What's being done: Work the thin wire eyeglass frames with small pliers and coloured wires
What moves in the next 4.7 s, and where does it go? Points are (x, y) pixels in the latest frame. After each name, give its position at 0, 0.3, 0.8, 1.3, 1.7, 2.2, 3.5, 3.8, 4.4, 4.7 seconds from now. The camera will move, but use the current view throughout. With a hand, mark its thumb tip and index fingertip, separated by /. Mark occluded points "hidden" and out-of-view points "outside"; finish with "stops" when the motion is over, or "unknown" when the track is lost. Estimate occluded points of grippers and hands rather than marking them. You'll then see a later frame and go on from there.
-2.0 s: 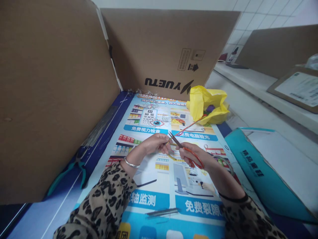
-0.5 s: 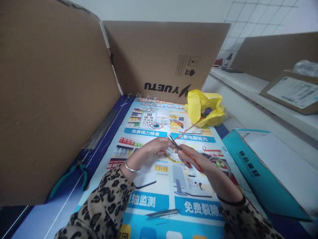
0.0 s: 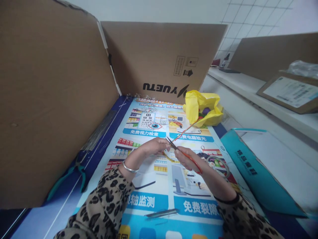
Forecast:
red-handled scissors: (180, 151) (179, 151) (182, 147) (184, 149) (182, 149) (192, 138) (192, 139) (184, 142) (187, 141) (183, 143)
long red yarn strand: (185, 130) (185, 131) (191, 129) (190, 128) (190, 128) (186, 133) (183, 136) (190, 130) stops
left hand: (172, 146)/(169, 151) (172, 145)/(169, 151) (175, 141)/(176, 151) (175, 142)/(174, 150) (175, 145)/(174, 151) (171, 139)/(171, 145) (171, 138)/(175, 142) (172, 140)/(173, 143) (175, 141)/(176, 143) (175, 140)/(177, 140)
right hand: (175, 152)/(180, 159) (174, 152)/(177, 158) (184, 147)/(179, 156) (183, 142)/(179, 154) (183, 142)/(180, 154) (184, 141)/(185, 138) (186, 140)/(186, 131) (177, 145)/(177, 139) (178, 144)/(180, 138) (177, 146)/(176, 140)

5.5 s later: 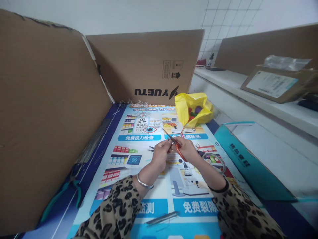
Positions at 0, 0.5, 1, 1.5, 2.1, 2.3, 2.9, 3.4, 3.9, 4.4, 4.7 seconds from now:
red-handled scissors: (176, 144) (185, 137) (182, 146) (180, 147) (178, 146) (178, 146) (177, 146) (178, 146) (179, 146) (197, 136) (195, 137)
long red yarn strand: (183, 130) (177, 130) (176, 129) (178, 130) (178, 130) (178, 131) (178, 130) (181, 131) (181, 130) (178, 133) (178, 133)
left hand: (172, 141)/(174, 144) (164, 134)/(168, 136) (156, 133)/(157, 141) (164, 138)/(164, 148) (165, 139)/(164, 149) (165, 139)/(163, 148) (171, 144)/(173, 134) (173, 141)/(173, 146) (170, 141)/(172, 145) (169, 139)/(170, 144) (169, 142)/(172, 145)
right hand: (174, 147)/(171, 143) (176, 140)/(178, 133) (174, 146)/(178, 150) (173, 148)/(176, 155) (171, 148)/(174, 152) (172, 146)/(174, 152) (173, 145)/(176, 154) (179, 143)/(175, 154) (179, 141)/(175, 152) (191, 134)/(191, 142) (188, 140)/(192, 138)

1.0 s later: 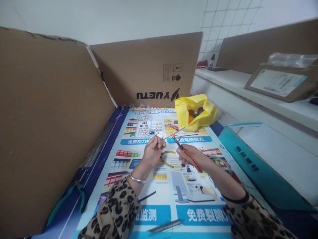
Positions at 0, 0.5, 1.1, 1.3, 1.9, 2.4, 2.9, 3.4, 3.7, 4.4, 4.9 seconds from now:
red-handled scissors: (184, 150) (182, 151) (180, 150) (180, 150) (179, 150) (180, 150) (180, 150) (199, 139) (197, 140) (202, 133) (212, 137)
long red yarn strand: (177, 132) (179, 133) (179, 133) (179, 134) (180, 133) (183, 134) (183, 133) (180, 136) (180, 136) (185, 135) (192, 135)
left hand: (157, 137)/(158, 145) (164, 142)/(165, 152) (166, 143)/(165, 153) (166, 142)/(164, 152) (172, 148)/(174, 137) (174, 144)/(175, 149) (172, 144)/(174, 149) (171, 143)/(172, 147) (171, 145)/(174, 149) (173, 148)/(177, 146) (163, 138)/(166, 138)
right hand: (175, 150)/(180, 154) (174, 152)/(178, 158) (173, 152)/(176, 156) (174, 150)/(176, 155) (175, 149)/(178, 158) (180, 147)/(177, 158) (181, 144)/(177, 156) (192, 137)/(193, 145) (191, 143)/(195, 140) (203, 133)/(205, 129) (214, 139)/(216, 137)

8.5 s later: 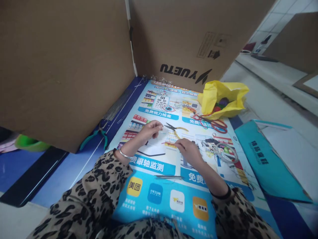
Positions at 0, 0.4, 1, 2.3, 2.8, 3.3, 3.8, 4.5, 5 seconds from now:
tangle of thin silver wire: hidden hidden (166, 136) (166, 134) (169, 123) (171, 108) (171, 109) (173, 107) (171, 110)
left hand: (163, 127)/(162, 128) (162, 132)/(163, 132) (161, 136)/(161, 139) (162, 134)/(165, 135) (166, 118)/(166, 122) (164, 101)/(164, 103) (166, 107)/(164, 108) (164, 109)/(163, 111) (162, 112)/(162, 115)
right hand: (177, 143)/(175, 145) (177, 144)/(174, 144) (179, 140)/(178, 133) (172, 135)/(167, 128) (171, 123)/(170, 126) (176, 116)/(175, 120) (175, 116)/(175, 120) (182, 106)/(181, 108) (179, 108)/(176, 109)

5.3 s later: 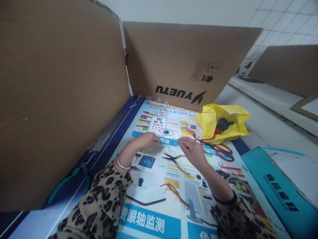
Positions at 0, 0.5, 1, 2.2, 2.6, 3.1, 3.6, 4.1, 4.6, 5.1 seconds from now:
tangle of thin silver wire: (169, 144) (168, 148) (167, 145) (167, 147) (167, 147) (161, 153) (155, 171) (152, 176) stops
left hand: (159, 146)/(157, 148) (157, 144)/(154, 146) (156, 139)/(157, 141) (155, 142)/(156, 145) (156, 143)/(157, 145) (152, 153)/(154, 153) (144, 175)/(148, 174) (142, 185)/(147, 185) stops
right hand: (180, 144)/(176, 144) (181, 148)/(176, 146) (180, 148)/(176, 146) (179, 148)/(176, 146) (180, 146)/(176, 143) (178, 147)/(174, 145) (169, 159)/(166, 156) (165, 166)/(159, 165) (163, 169)/(157, 168) (167, 173)/(160, 174)

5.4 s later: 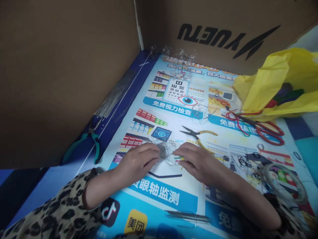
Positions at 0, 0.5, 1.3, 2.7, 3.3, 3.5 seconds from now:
tangle of thin silver wire: (167, 153) (167, 148) (167, 130) (195, 111) (199, 110) (199, 111)
left hand: (157, 158)/(162, 157) (160, 143)/(165, 142) (153, 129)/(157, 127) (163, 94)/(162, 97) (180, 89)/(178, 89) (184, 91)/(183, 90)
right hand: (182, 160)/(174, 156) (174, 146)/(172, 146) (176, 133)/(176, 135) (231, 109)/(229, 111) (217, 108)/(219, 111) (214, 107)/(217, 110)

